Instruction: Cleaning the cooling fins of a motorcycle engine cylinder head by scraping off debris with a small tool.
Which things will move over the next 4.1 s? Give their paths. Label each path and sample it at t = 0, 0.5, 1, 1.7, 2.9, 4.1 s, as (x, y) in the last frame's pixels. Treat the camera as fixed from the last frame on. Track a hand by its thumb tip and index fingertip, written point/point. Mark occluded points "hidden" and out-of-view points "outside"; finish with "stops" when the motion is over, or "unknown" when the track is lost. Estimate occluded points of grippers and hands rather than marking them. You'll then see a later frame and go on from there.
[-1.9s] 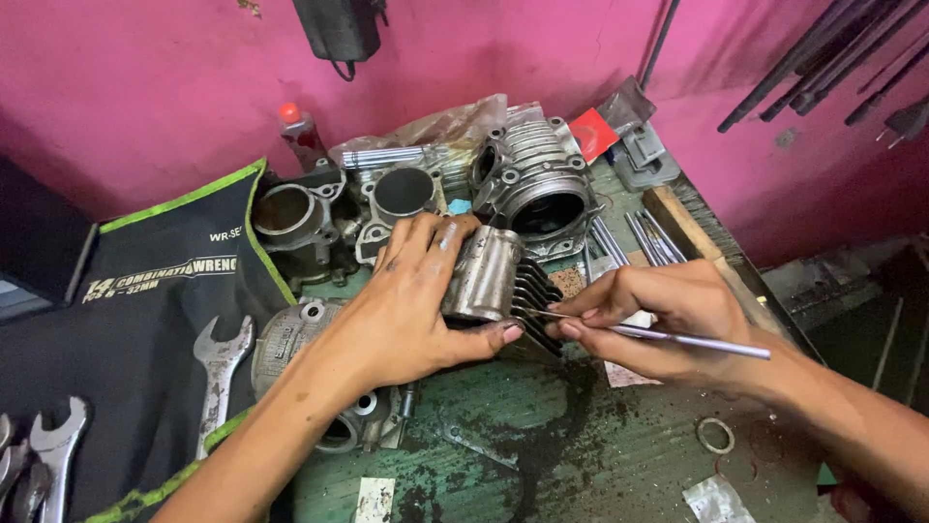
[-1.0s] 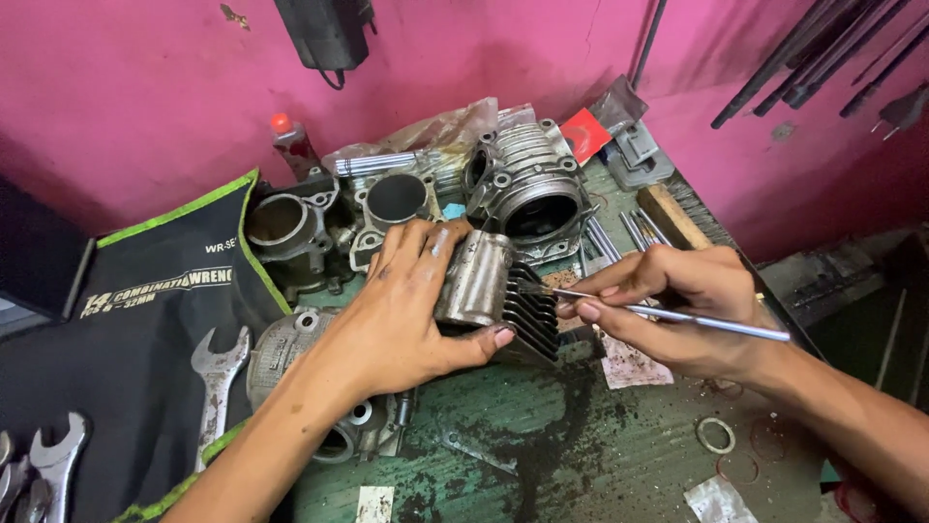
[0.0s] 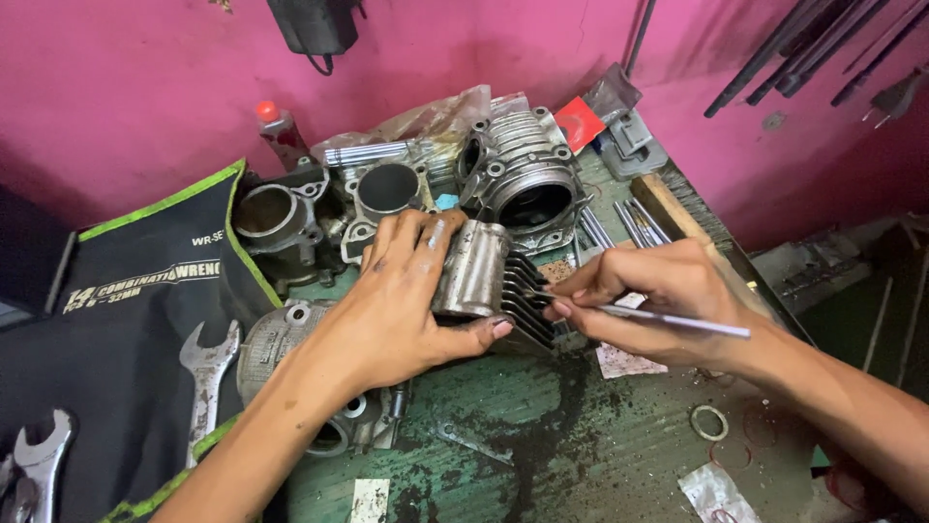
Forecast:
right hand: (566, 320)/(617, 315) (565, 312)/(614, 308) (567, 321)/(623, 317) (570, 327)/(606, 320) (552, 308)/(595, 301) (574, 304)/(609, 302)

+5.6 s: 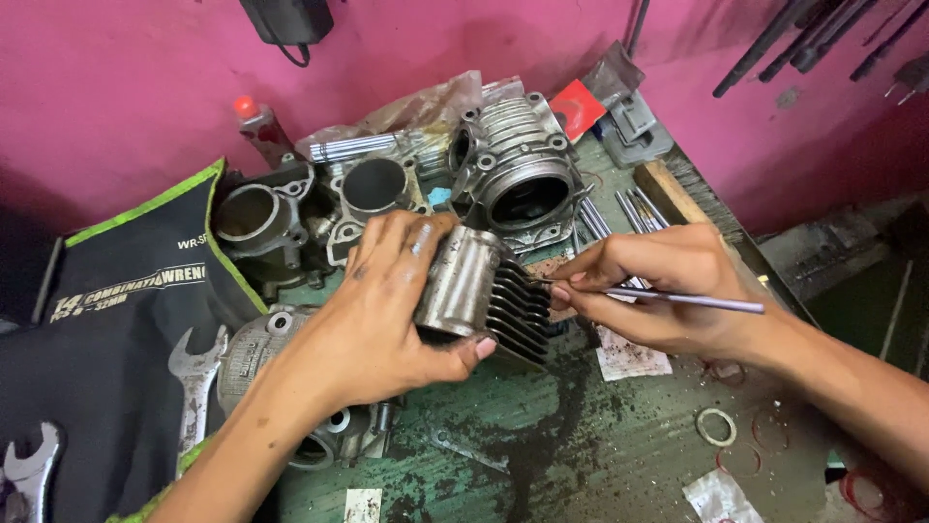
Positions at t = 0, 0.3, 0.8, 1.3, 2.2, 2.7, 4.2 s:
thin silver scraping tool: (647, 295) (647, 296) (643, 313) (653, 298) (682, 336) (684, 346) (642, 269)
left hand: (490, 352)/(455, 225) (492, 349)/(459, 226) (493, 355)/(462, 227) (493, 358)/(459, 224) (490, 361)/(468, 233) (497, 378)/(474, 239) (490, 347)/(452, 225)
right hand: (565, 306)/(595, 300) (571, 304)/(602, 299) (564, 311)/(577, 295) (562, 307)/(592, 302) (582, 326)/(610, 321) (584, 346)/(593, 336) (584, 302)/(592, 293)

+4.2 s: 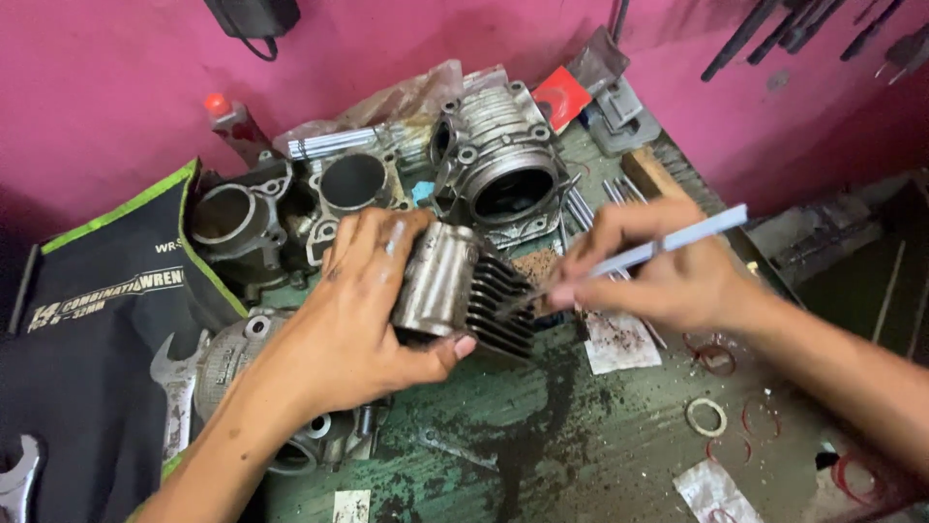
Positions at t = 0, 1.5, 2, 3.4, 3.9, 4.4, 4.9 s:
thin silver scraping tool: (624, 261) (645, 268) (657, 214) (638, 278) (667, 253) (658, 223) (645, 247)
right hand: (565, 297)/(573, 288) (569, 314)/(588, 294) (574, 237)/(604, 225) (565, 311)/(586, 305) (579, 297)/(602, 282) (578, 246)/(617, 237) (577, 277)/(597, 274)

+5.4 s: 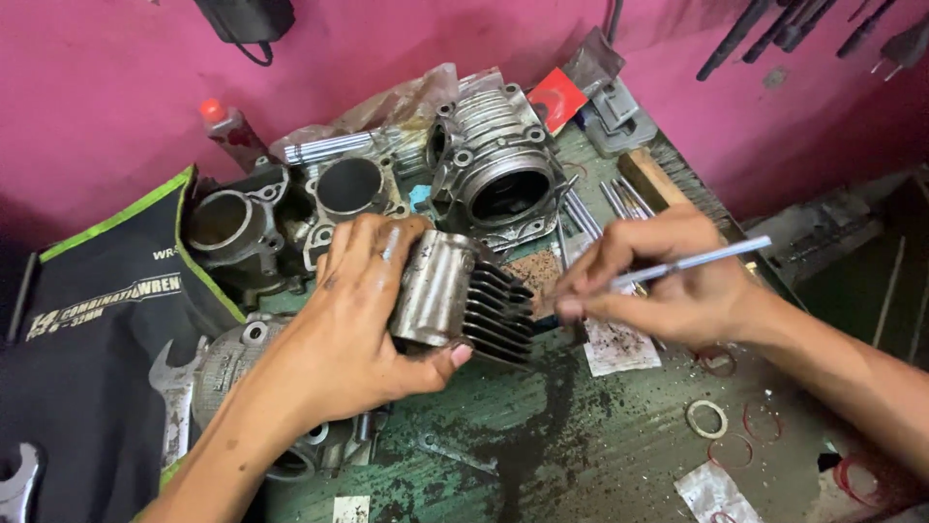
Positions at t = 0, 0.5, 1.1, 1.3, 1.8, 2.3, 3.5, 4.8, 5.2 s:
thin silver scraping tool: (642, 275) (655, 271) (659, 294) (651, 366) (636, 262) (636, 270) (674, 270) (639, 262) (645, 253)
right hand: (572, 316)/(589, 302) (575, 321)/(594, 301) (578, 281)/(606, 299) (564, 377)/(592, 369) (560, 294)/(583, 297) (560, 305)/(593, 286) (581, 286)/(609, 291) (556, 296)/(590, 290) (564, 266)/(595, 269)

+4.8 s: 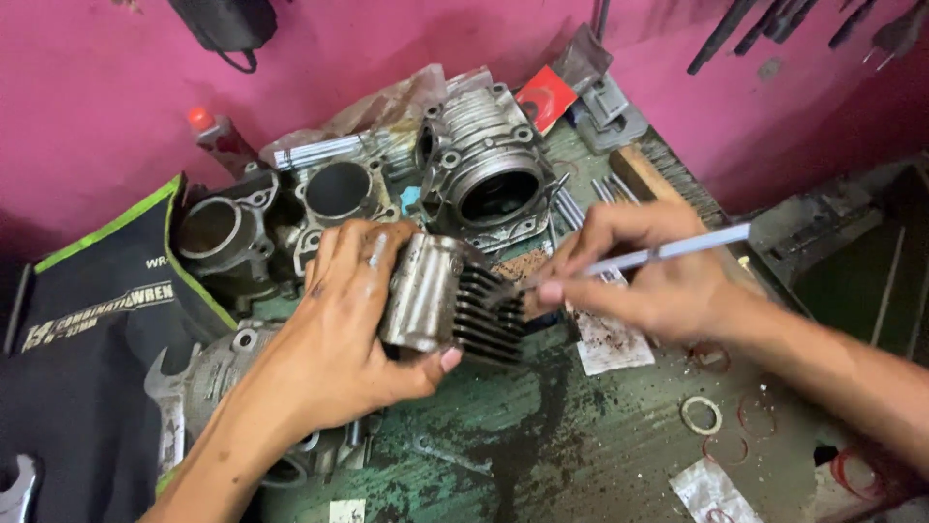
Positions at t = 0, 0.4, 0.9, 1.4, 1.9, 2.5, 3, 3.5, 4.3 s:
finned metal engine cylinder: (444, 299) (440, 296) (441, 298) (440, 296) (444, 303) (445, 304) (443, 306) (443, 304) (451, 318)
thin silver scraping tool: (624, 261) (631, 252) (614, 323) (629, 248) (618, 291) (612, 289) (607, 362) (606, 371) (623, 339)
left hand: (461, 357)/(419, 232) (456, 347)/(415, 230) (460, 356)/(412, 231) (456, 352)/(415, 232) (457, 364)/(421, 240) (451, 362)/(425, 240) (454, 362)/(422, 236) (453, 364)/(424, 239) (457, 408)/(426, 252)
right hand: (542, 297)/(576, 291) (550, 267)/(581, 270) (546, 313)/(572, 326) (555, 265)/(586, 269) (545, 320)/(574, 312) (535, 309)/(552, 297) (529, 362)/(536, 351) (531, 368)/(533, 363) (546, 348)/(542, 336)

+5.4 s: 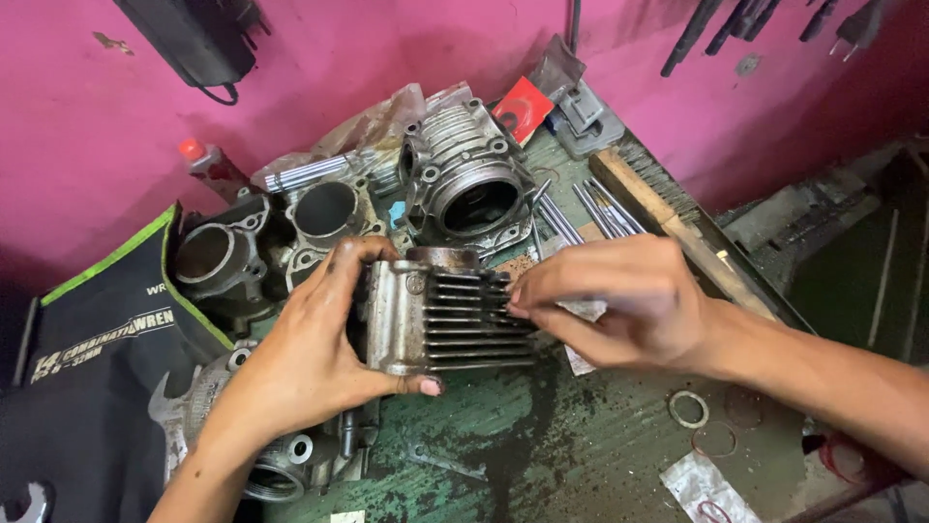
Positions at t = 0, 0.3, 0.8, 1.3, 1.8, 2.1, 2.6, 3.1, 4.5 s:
thin silver scraping tool: (569, 302) (565, 286) (596, 319) (602, 311) (593, 277) (600, 299) (591, 313) (586, 318) (600, 281)
right hand: (526, 317)/(520, 303) (517, 315)/(509, 307) (523, 344)/(533, 335) (530, 301)/(534, 322) (527, 312)/(525, 299) (529, 300)/(521, 310) (529, 321)/(521, 333) (521, 344)/(517, 337) (518, 313)/(523, 287)

